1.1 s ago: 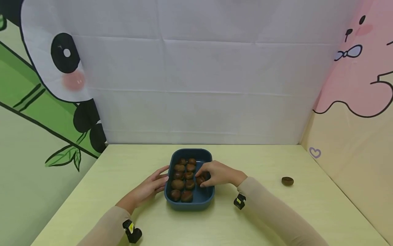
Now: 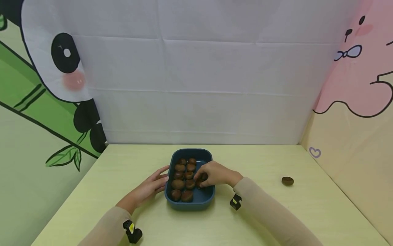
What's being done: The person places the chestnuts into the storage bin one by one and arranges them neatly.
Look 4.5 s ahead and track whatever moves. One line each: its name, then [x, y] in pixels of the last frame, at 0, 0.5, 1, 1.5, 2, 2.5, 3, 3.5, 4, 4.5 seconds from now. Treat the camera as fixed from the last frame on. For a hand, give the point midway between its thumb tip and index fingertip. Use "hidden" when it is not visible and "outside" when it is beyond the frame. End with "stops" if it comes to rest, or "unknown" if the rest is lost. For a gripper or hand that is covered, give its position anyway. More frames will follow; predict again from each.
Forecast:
dark brown chestnut: [287, 181] [287, 181] [287, 181] [287, 180] [287, 180] [287, 180] [265, 171] [231, 171] [208, 178] [199, 186]
right hand: [192, 182] [197, 172] [230, 169] [265, 176] [275, 182] [274, 182] [254, 173] [222, 174] [198, 182] [190, 190]

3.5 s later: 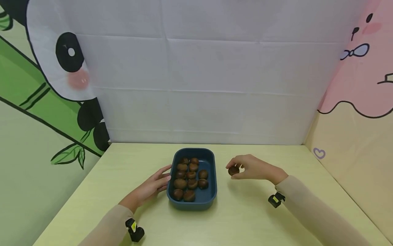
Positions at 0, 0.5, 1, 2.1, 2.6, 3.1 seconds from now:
dark brown chestnut: [233, 171] [211, 178] [201, 186] [201, 194] stops
right hand: [224, 174] [200, 182] [192, 189] [193, 195] [192, 195] [192, 190]

